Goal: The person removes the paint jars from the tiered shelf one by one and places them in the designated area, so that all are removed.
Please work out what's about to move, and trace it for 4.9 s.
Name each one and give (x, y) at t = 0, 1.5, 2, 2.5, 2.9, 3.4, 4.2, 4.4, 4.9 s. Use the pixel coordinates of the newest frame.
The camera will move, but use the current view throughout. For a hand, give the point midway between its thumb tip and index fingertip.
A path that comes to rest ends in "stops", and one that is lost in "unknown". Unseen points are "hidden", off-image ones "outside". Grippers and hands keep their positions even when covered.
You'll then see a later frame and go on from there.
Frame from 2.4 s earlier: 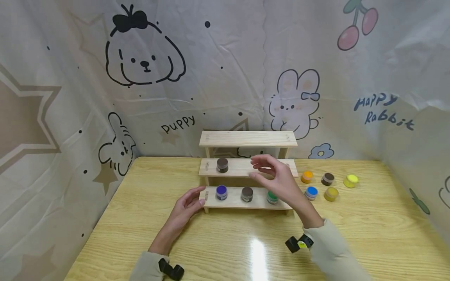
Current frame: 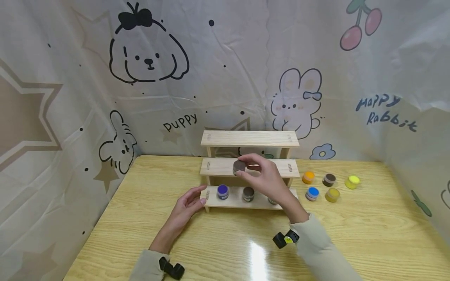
dark brown paint jar: (239, 168) (305, 179) (332, 175) (355, 178) (359, 186) (358, 194) stops
right hand: (237, 166) (302, 176) (328, 173) (350, 176) (353, 183) (351, 190) (352, 192) (355, 189) (347, 179)

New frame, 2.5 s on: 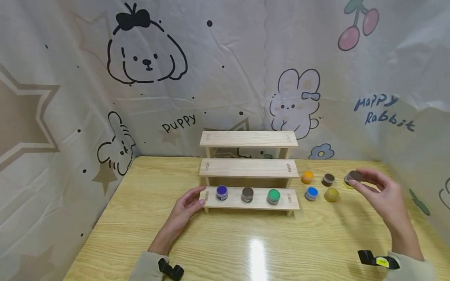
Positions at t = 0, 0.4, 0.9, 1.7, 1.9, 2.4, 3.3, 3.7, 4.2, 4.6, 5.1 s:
dark brown paint jar: (354, 178) (358, 186) (357, 193) stops
green paint jar: (273, 197) (273, 197) (273, 197) (273, 197) (273, 197) (273, 197) (273, 197) (273, 197) (274, 197) (274, 196) (282, 200)
right hand: (349, 175) (352, 183) (350, 190) (350, 191) (354, 189) (346, 179) (305, 182) (285, 189) (273, 194) (272, 194) (279, 197)

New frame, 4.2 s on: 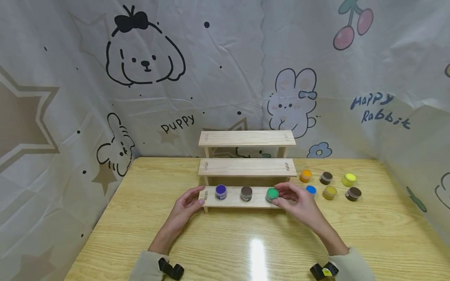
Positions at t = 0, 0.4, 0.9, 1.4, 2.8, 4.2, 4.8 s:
green paint jar: (272, 195) (272, 195) (280, 198) (295, 204) (316, 211) stops
right hand: (272, 193) (271, 192) (278, 195) (292, 201) (312, 208) (290, 188) (268, 184)

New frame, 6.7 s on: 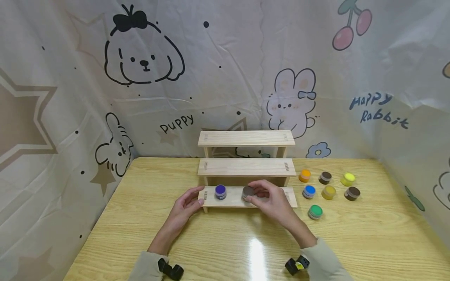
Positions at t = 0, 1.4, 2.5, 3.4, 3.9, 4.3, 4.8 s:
brown paint jar: (247, 194) (280, 199) (326, 205) (336, 212) stops
right hand: (246, 191) (278, 196) (322, 201) (332, 207) (332, 210) (333, 206) (325, 197)

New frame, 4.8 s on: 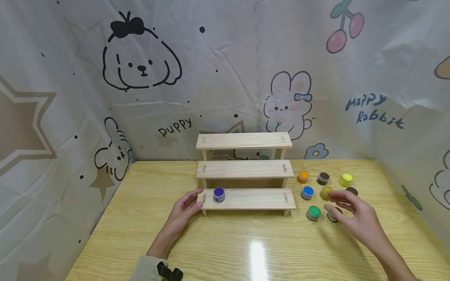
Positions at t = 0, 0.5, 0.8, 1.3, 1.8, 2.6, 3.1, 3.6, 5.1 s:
purple paint jar: (219, 194) (219, 194) (219, 194) (219, 194) (219, 194) (219, 194) (223, 195) (236, 196) (315, 202)
right hand: (323, 198) (299, 194) (282, 192) (254, 192) (232, 191) (218, 192) (221, 193) (234, 194) (312, 200)

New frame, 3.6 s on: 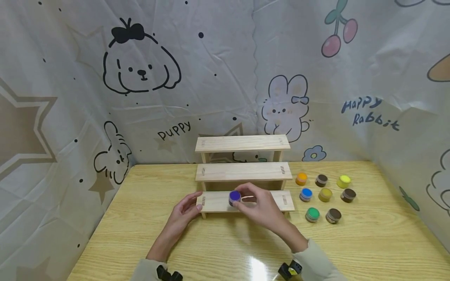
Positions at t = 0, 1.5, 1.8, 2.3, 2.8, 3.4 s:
purple paint jar: (235, 198) (314, 204) (333, 203) (349, 208) (355, 213) (354, 216)
right hand: (233, 196) (311, 201) (329, 200) (346, 204) (351, 209) (351, 213)

